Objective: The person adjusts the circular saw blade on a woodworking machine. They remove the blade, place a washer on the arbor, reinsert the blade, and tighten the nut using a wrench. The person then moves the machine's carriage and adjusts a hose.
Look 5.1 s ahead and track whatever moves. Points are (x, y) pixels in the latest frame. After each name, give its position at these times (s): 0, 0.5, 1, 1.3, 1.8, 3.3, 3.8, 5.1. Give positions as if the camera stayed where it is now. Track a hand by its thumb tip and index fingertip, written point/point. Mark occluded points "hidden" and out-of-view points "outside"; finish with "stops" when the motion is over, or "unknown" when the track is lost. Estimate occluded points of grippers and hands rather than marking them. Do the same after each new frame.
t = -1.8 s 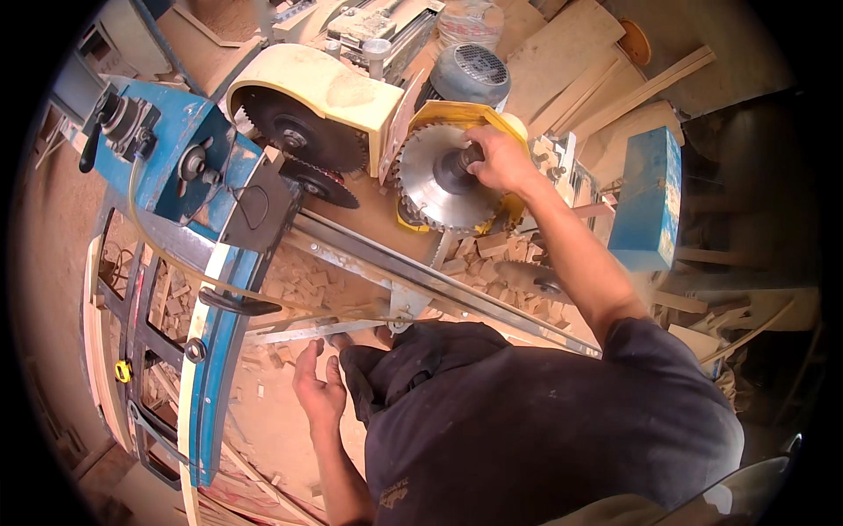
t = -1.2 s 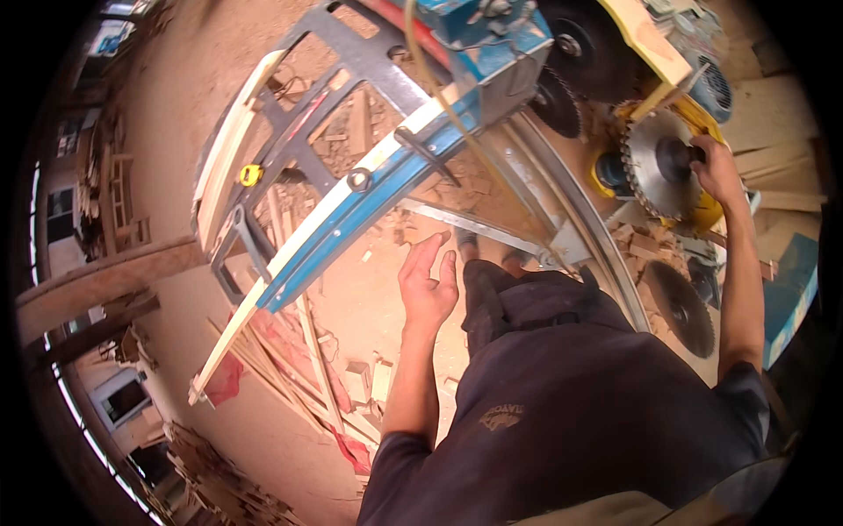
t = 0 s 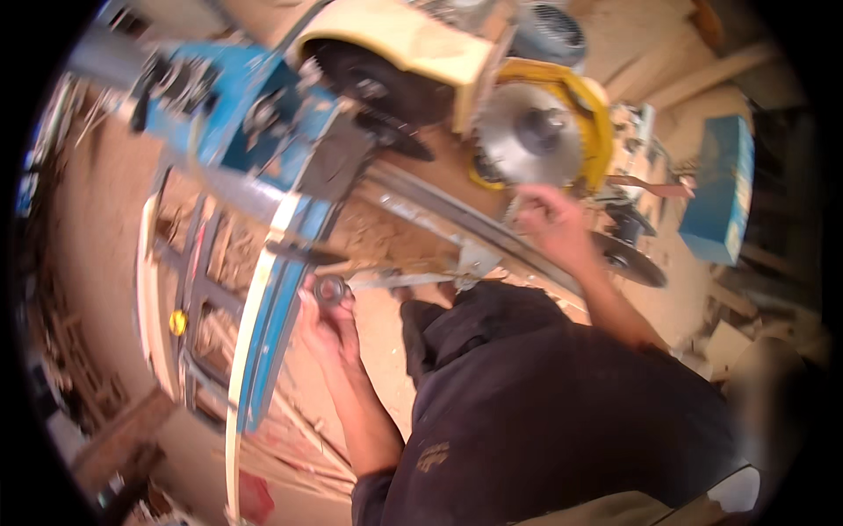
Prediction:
dark steel hex nut: (331, 289) (474, 248) (498, 206) (575, 133) (558, 117) (553, 118) stops
left hand: (301, 291)/(312, 273) (443, 230)/(461, 224) (427, 254)/(427, 239) (239, 289)/(222, 290) (244, 273)/(241, 277) (242, 275)/(245, 285) stops
right hand: (522, 217)/(519, 189) (470, 233)/(462, 203) (494, 211)/(489, 190) (564, 137)/(578, 119) (565, 134)/(555, 105) (543, 127)/(560, 105) (561, 143)/(580, 114) (575, 161)/(591, 129)

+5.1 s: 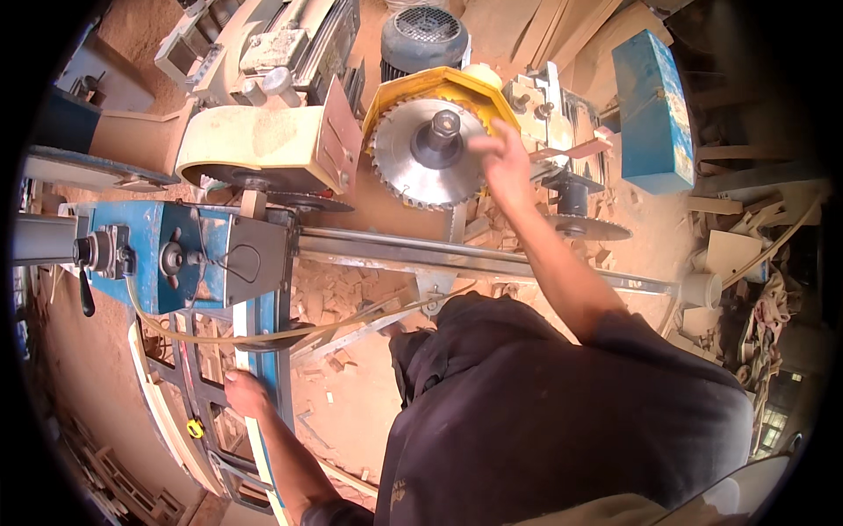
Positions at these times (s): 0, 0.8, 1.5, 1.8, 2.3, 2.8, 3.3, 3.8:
dark steel hex nut: (447, 124) (452, 120) (461, 115) (463, 110) (466, 110) (457, 110) (453, 113) (441, 151)
large steel ring wrench: (237, 471) (237, 471) (237, 471) (237, 471) (237, 471) (237, 471) (251, 492) (287, 410)
left hand: (229, 372)/(235, 378) (229, 369)/(234, 374) (232, 369)/(240, 373) (236, 369)/(244, 371) (239, 364)/(246, 367) (234, 441)/(222, 448) (253, 482)/(244, 480) (315, 406)/(303, 379)
right hand: (486, 157)/(491, 117) (449, 132)/(451, 97) (449, 123)/(467, 106) (451, 115)/(472, 100) (471, 111)/(470, 92) (459, 120)/(472, 100) (461, 125)/(472, 97) (389, 369)/(376, 343)

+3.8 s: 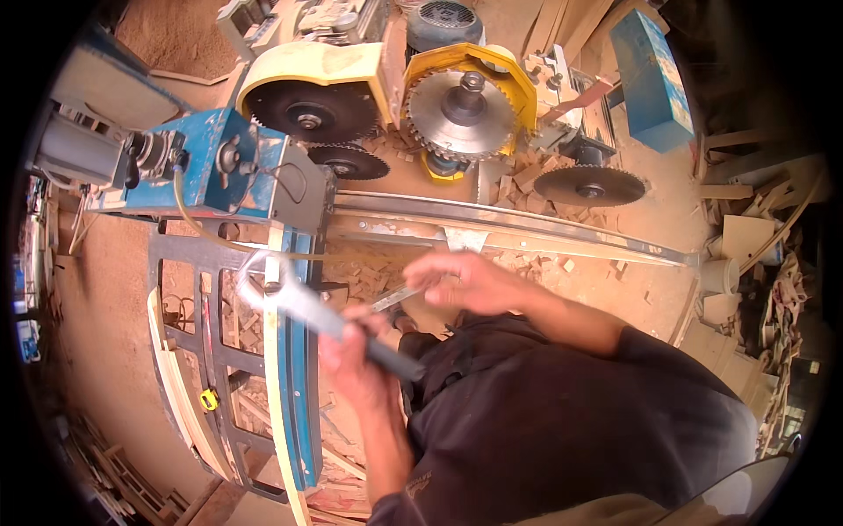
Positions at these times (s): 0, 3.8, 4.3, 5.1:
dark steel hex nut: (472, 83) (469, 95) (470, 101) (478, 93)
large steel ring wrench: (323, 318) (508, 119) (506, 124) (503, 110)
right hand: (430, 291)/(416, 267) (530, 131)/(526, 146) (527, 136)/(525, 151) (531, 132)/(539, 154)

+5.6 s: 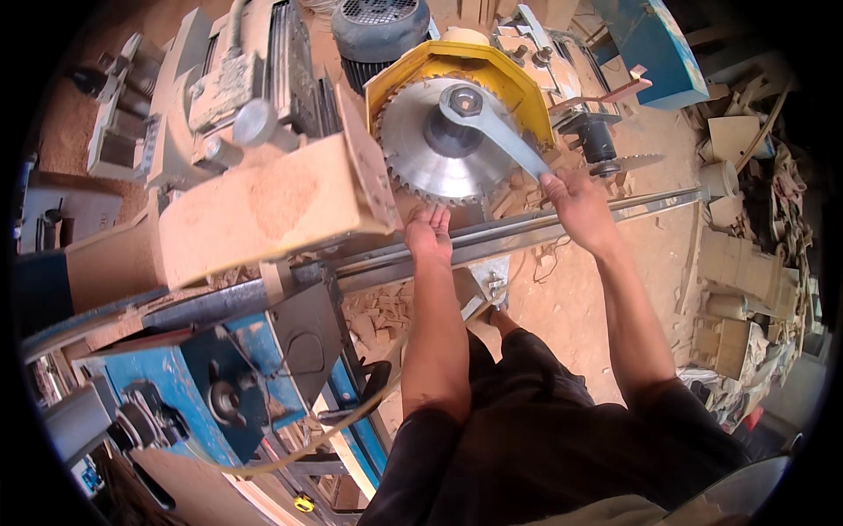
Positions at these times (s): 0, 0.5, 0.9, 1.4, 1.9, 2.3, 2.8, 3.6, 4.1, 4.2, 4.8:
dark steel hex nut: (465, 101) (461, 111) (481, 128) (381, 138) hidden hidden hidden hidden hidden hidden hidden
large steel ring wrench: (504, 135) (502, 142) (516, 150) (602, 273) (746, 229) (761, 291) (726, 225) hidden hidden hidden hidden
thin metal rod: hidden hidden hidden hidden (682, 279) (708, 282) hidden hidden hidden hidden (662, 363)
left hand: (416, 211)/(420, 207) (399, 188)/(409, 176) (387, 201)/(398, 191) (444, 227)/(451, 231) (683, 265)/(679, 272) (711, 283)/(707, 285) (706, 206)/(705, 202) (709, 223)/(707, 223) (713, 246)/(711, 244) (703, 265)/(702, 262) (664, 362)/(663, 360)
right hand: (543, 175)/(548, 194) (548, 184)/(552, 200) (557, 187)/(568, 205) (640, 283)/(638, 272) (741, 262)/(737, 264) (751, 288)/(750, 292) (721, 224)/(720, 222) (675, 200)/(675, 202) (668, 210)/(668, 210) (665, 210)/(663, 210) (673, 204)/(669, 183)

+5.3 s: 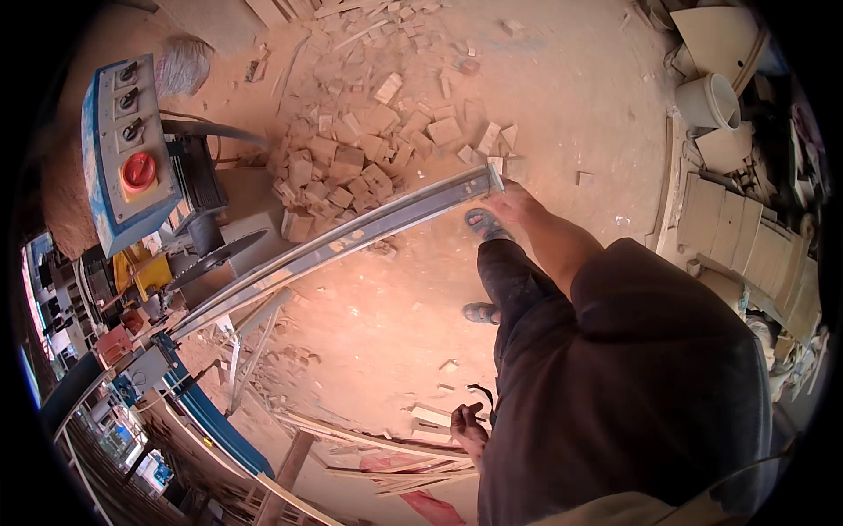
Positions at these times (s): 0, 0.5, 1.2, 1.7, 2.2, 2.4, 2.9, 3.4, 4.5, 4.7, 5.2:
blue and grey sliding saw carriage: (200, 405) (200, 405) (200, 405) (200, 405) (200, 405) (200, 405) (200, 405) (196, 393) (197, 380) (197, 380) (204, 387)
thin metal rod: (462, 414) (467, 413) hidden hidden (391, 423) (378, 428) (284, 478) (226, 458) hidden hidden hidden
left hand: (463, 407)/(467, 406) (471, 407)/(475, 405) (469, 397)/(468, 394) (450, 406)/(454, 398) (391, 425)/(388, 418) (379, 429)/(376, 424) (284, 477)/(280, 476) (230, 457)/(225, 454) (230, 432)/(221, 432) (234, 432)/(222, 433) (237, 436)/(230, 437)
right hand: (483, 194)/(481, 183) (482, 160)/(475, 167) (514, 183)/(521, 182) (494, 235)/(495, 231) (377, 307)/(373, 303) (349, 318)/(346, 314) (207, 424)/(205, 424) (199, 410)/(196, 409) (204, 411)/(202, 407) (208, 415)/(206, 410) (208, 418)/(207, 414)

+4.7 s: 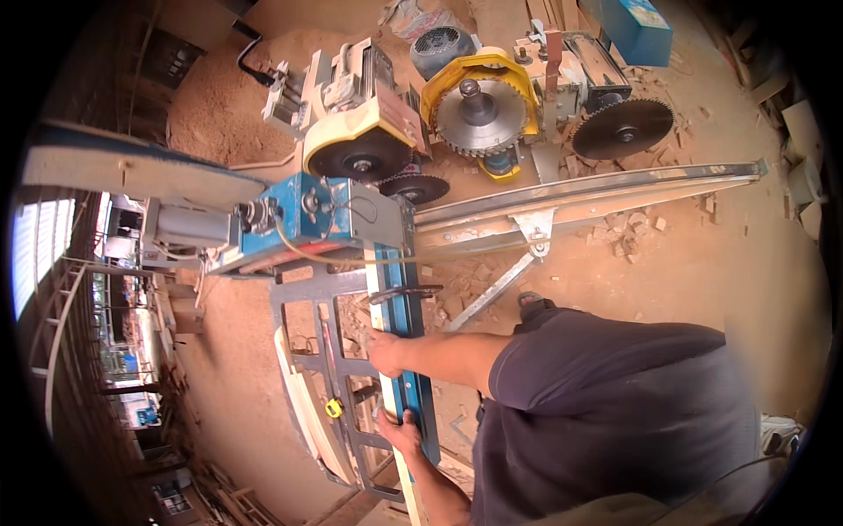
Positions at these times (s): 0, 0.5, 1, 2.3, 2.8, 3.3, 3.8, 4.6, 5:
blue and grey sliding saw carriage: (395, 318) (413, 328) (413, 329) (417, 330) (413, 343) (382, 343) (350, 349) (333, 351) (336, 347)
left hand: (413, 415)/(382, 413) (432, 419)/(406, 420) (430, 419)/(409, 424) (387, 360)/(400, 368) (391, 366)/(402, 372) (354, 363)/(365, 366) (318, 359)/(329, 362) (306, 357)/(318, 361) (314, 351)/(322, 357)
right hand: (395, 372)/(391, 365) (403, 373)/(401, 368) (392, 374)/(399, 364) (392, 363)/(396, 356) (394, 371)/(396, 365) (362, 368)/(369, 362) (324, 362)/(331, 358) (310, 363)/(316, 358) (312, 360)/(318, 358)

